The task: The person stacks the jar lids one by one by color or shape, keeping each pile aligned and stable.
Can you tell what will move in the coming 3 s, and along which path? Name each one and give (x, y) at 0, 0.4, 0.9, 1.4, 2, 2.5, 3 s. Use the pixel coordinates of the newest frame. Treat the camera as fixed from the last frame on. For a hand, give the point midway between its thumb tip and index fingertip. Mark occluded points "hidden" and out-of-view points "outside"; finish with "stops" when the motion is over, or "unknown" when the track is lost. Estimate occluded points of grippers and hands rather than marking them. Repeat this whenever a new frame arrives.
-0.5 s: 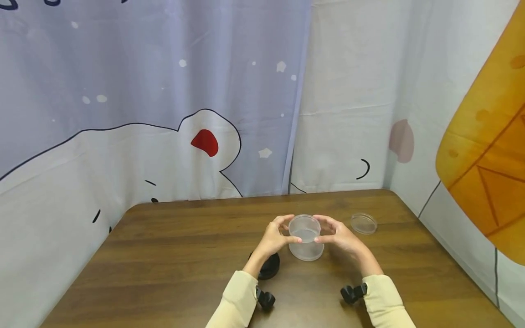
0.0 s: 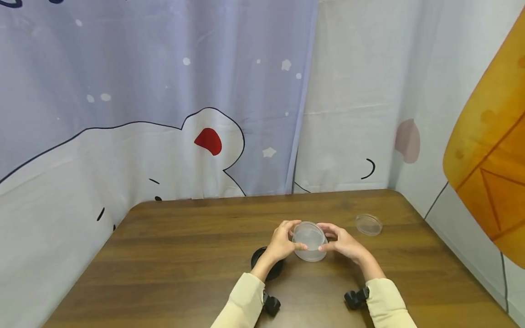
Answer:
left hand: (301, 233) (301, 234) (300, 239) (300, 242) (301, 244) (300, 240) (316, 218)
right hand: (313, 235) (315, 237) (315, 240) (314, 239) (315, 239) (316, 233) (335, 213)

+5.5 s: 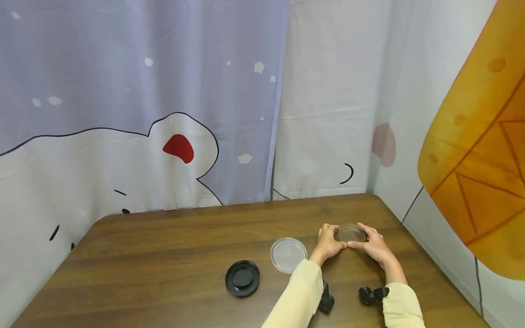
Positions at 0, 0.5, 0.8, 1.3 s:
clear plastic jar lid: (351, 235) (350, 235) (350, 233) (345, 223)
left hand: (340, 234) (340, 233) (340, 231) (332, 223)
right hand: (348, 231) (347, 230) (346, 228) (340, 216)

